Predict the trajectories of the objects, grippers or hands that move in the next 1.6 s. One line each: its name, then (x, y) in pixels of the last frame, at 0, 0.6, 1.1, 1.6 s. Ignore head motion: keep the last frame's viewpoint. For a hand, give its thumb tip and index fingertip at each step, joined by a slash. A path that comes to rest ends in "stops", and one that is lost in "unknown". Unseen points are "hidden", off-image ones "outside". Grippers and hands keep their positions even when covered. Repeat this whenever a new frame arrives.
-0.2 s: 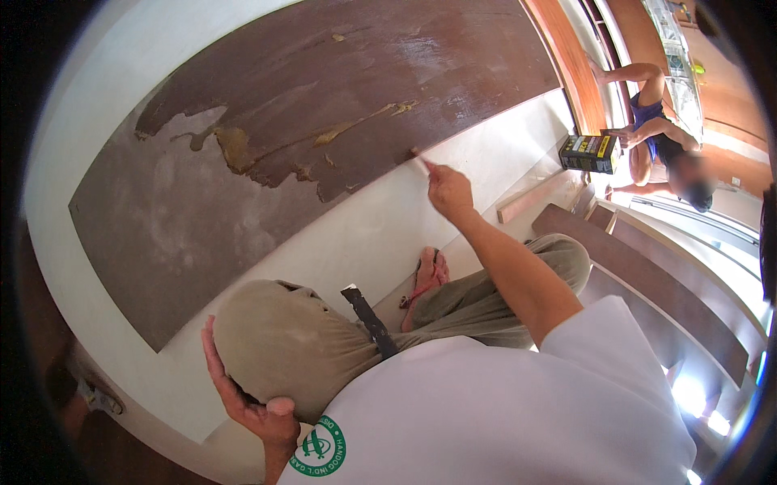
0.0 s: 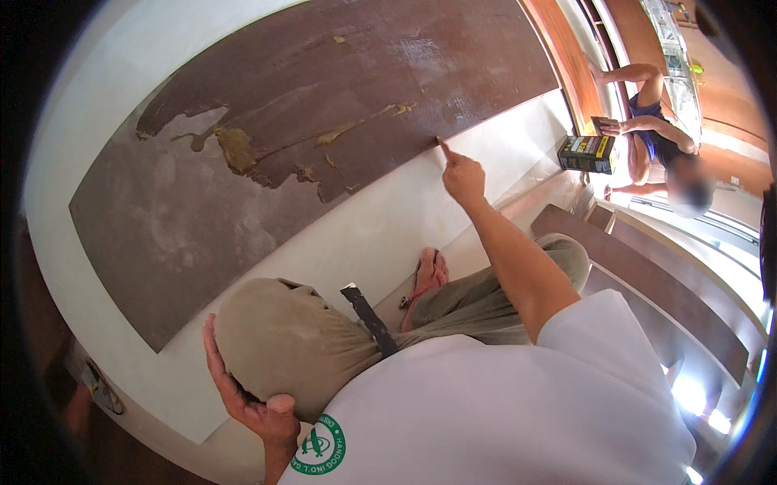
small red glue spreader: (442, 145) (374, 123) (427, 120) (441, 108)
right hand: (448, 164)/(445, 158) (402, 128)/(389, 116) (436, 139)/(424, 123) (445, 118)/(444, 114)

